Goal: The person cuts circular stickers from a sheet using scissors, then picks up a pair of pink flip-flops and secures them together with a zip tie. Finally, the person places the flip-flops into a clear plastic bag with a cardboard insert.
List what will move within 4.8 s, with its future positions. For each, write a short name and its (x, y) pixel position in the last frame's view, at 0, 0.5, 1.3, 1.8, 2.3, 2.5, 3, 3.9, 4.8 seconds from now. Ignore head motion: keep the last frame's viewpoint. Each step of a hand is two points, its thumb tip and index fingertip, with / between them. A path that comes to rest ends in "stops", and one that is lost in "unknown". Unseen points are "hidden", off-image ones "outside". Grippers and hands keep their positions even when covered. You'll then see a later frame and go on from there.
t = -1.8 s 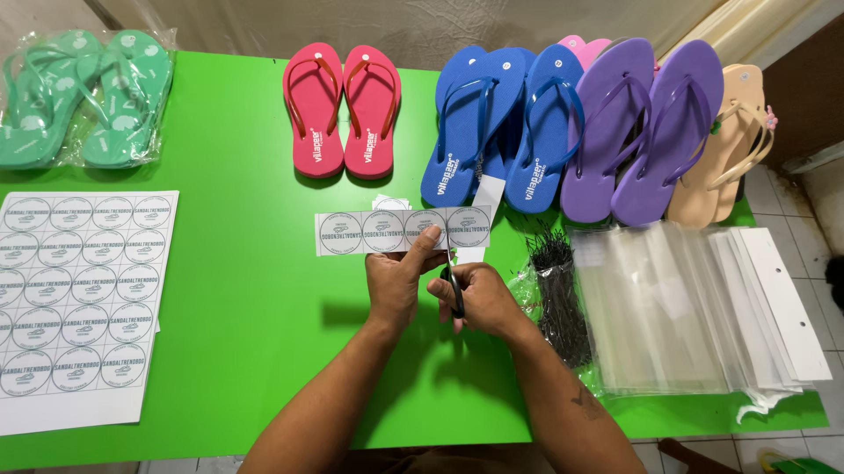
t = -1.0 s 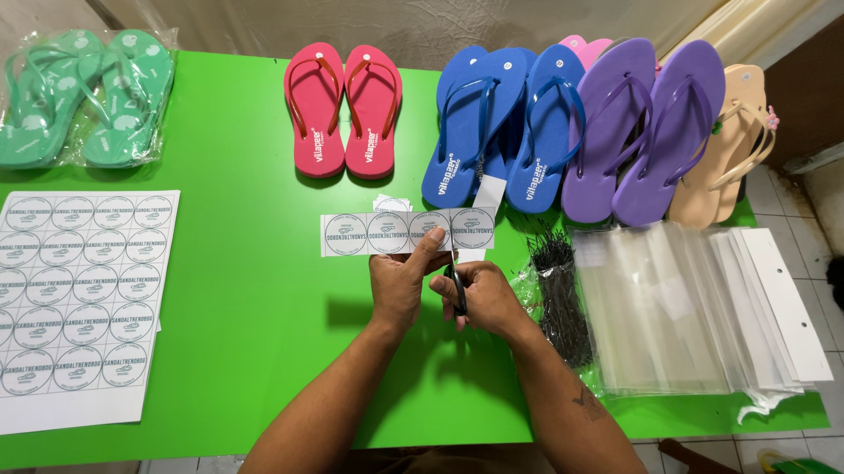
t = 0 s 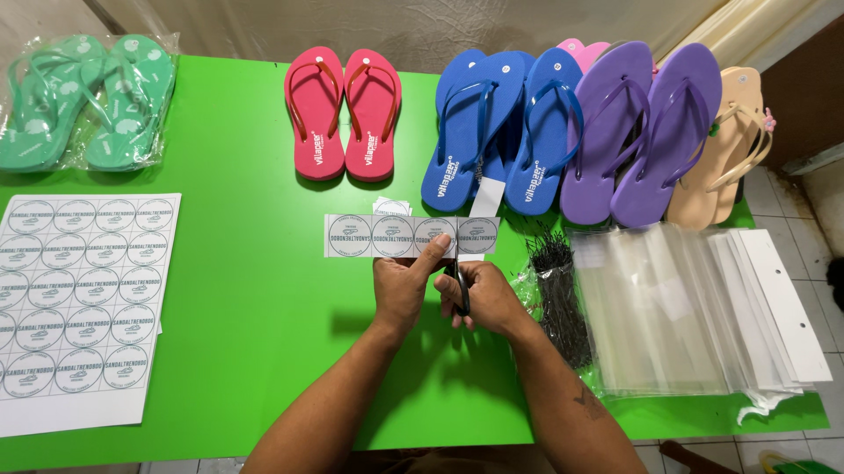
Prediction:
black-handled scissors: (460, 279) (464, 280) (439, 291) (456, 269) (452, 271) (452, 270) (452, 271) (490, 254) (515, 246)
strip of round logo stickers: (410, 236) (414, 237) (384, 216) (328, 205) (329, 199) (332, 198) (327, 194) (385, 223) (429, 226)
single logo sticker: hidden hidden (429, 213) (391, 202) (394, 213) (394, 215) (394, 215) hidden hidden
left hand: (441, 239)/(442, 236) (446, 242)/(447, 242) (399, 220)/(391, 208) (369, 206)/(366, 204) (378, 211)/(370, 212) (378, 214)/(371, 216) (375, 213)/(366, 217) (420, 228)/(426, 230) (440, 234)/(438, 231)
right hand: (438, 278)/(447, 298) (439, 275)/(451, 299) (419, 309)/(440, 321) (434, 276)/(441, 293) (427, 280)/(438, 296) (427, 280)/(436, 295) (426, 280)/(435, 296) (456, 252)/(474, 232) (479, 241)/(504, 227)

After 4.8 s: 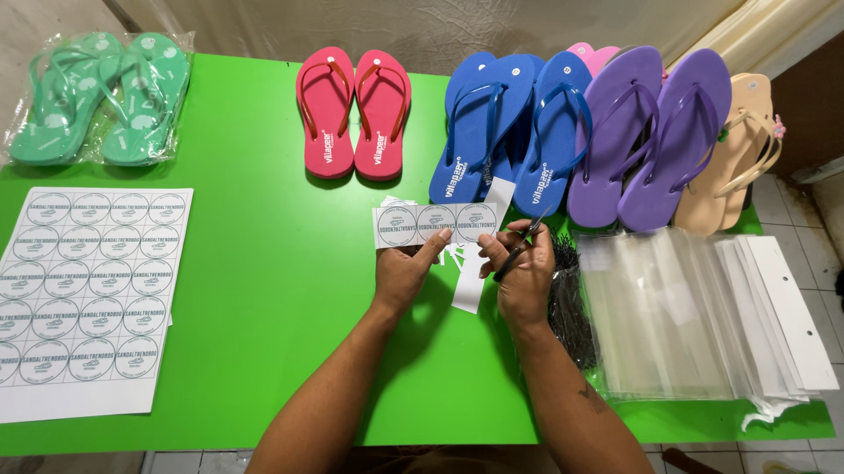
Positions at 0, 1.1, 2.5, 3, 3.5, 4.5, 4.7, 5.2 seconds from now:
black-handled scissors: (520, 246) (462, 281) stops
right hand: (485, 241)/(509, 227) (453, 290)/(440, 298) (449, 281)/(448, 301) (447, 280)/(449, 305) (444, 280)/(452, 305) (440, 281)/(457, 308) stops

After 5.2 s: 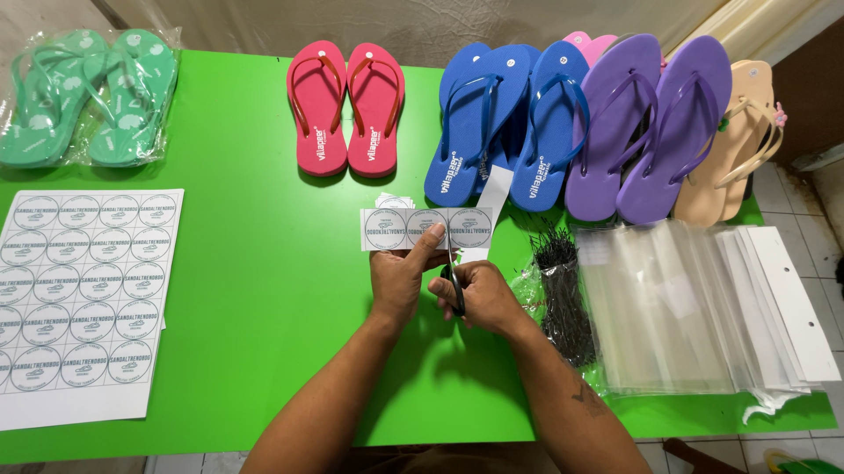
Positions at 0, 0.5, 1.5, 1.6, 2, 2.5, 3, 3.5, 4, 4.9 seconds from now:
black-handled scissors: (454, 274) (458, 276) (456, 275) (456, 275) (456, 275) (459, 276) (458, 276) (457, 278) (444, 288) (450, 273)
strip of round logo stickers: (426, 228) (430, 232) (430, 232) (430, 232) (430, 232) (433, 234) (433, 234) (431, 236) (398, 227) (361, 206)
single logo sticker: hidden hidden hidden hidden hidden hidden hidden hidden (445, 221) (398, 211)
left hand: (436, 229)/(436, 224) (441, 233)/(442, 230) (440, 233)/(439, 230) (440, 234)/(439, 229) (440, 233)/(439, 228) (445, 235)/(441, 236) (445, 235)/(444, 238) (445, 237)/(444, 239) (422, 227)/(420, 219) (382, 213)/(368, 217)
right hand: (432, 282)/(447, 303) (436, 279)/(444, 297) (433, 278)/(448, 301) (434, 277)/(449, 301) (433, 278)/(448, 301) (435, 275)/(449, 300) (434, 274)/(451, 300) (433, 275)/(450, 301) (420, 299)/(442, 317) (423, 288)/(437, 303)

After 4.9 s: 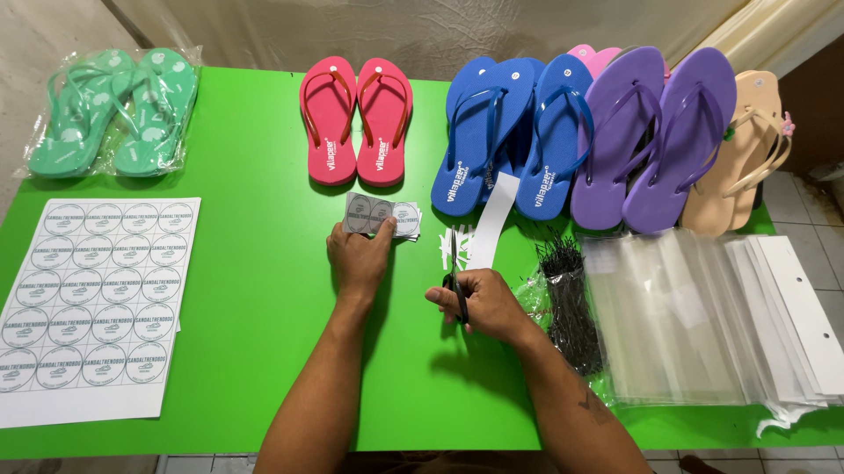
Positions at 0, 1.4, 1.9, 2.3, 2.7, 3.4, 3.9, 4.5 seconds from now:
black-handled scissors: (456, 279) (494, 256) (521, 250) (479, 261) (459, 286) stops
strip of round logo stickers: (371, 215) (422, 240) (442, 225) (421, 208) (439, 218) (458, 230) stops
left hand: (391, 221)/(378, 225) (455, 246)/(454, 243) (429, 229)/(431, 227) (405, 216)/(408, 218) (423, 225)/(427, 223) (441, 236)/(444, 236) stops
right hand: (430, 294)/(444, 309) (464, 259)/(487, 239) (485, 244)/(512, 229) (462, 266)/(455, 275) (446, 295)/(447, 311) (447, 287)/(452, 303) stops

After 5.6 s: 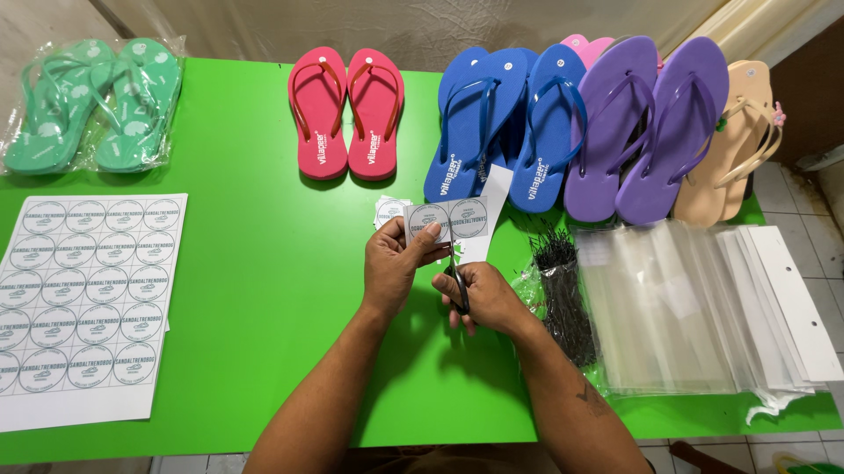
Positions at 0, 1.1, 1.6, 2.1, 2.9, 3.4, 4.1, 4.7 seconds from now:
strip of round logo stickers: (446, 220) (442, 227) (448, 231) (447, 231) (441, 236) stops

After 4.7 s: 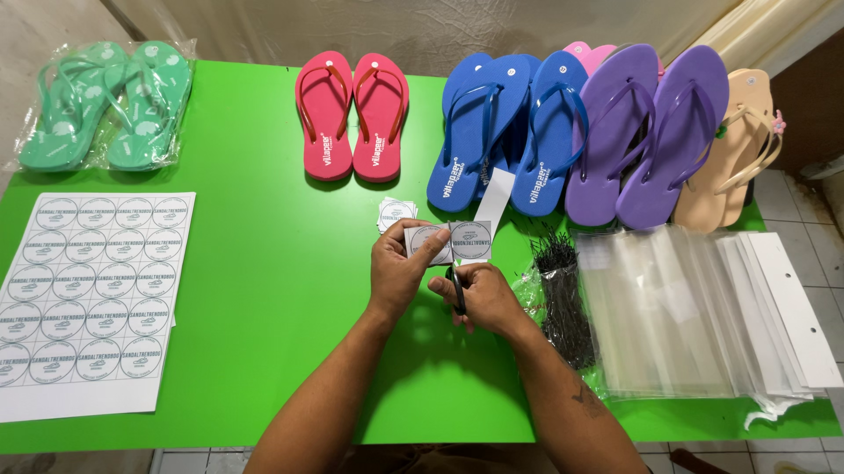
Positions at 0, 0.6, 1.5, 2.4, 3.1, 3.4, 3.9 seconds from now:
black-handled scissors: (456, 279) (452, 282) (449, 282) (444, 282) (483, 258) (488, 257) (496, 250)
strip of round logo stickers: (447, 242) (442, 243) (356, 210) (365, 215) (413, 241) (444, 268) (447, 233)
single logo sticker: hidden (467, 243) (383, 193) (398, 214) stops
left hand: (442, 232)/(436, 230) (448, 239)/(435, 227) (369, 199)/(360, 191) (380, 205)/(372, 195) (438, 257)/(410, 187) (456, 290)/(447, 212) (445, 246)/(442, 240)
right hand: (432, 281)/(453, 303) (428, 284)/(453, 305) (421, 287)/(445, 305) (418, 289)/(440, 305) (444, 261)/(469, 235) (458, 254)/(483, 232) (462, 250)/(489, 227)

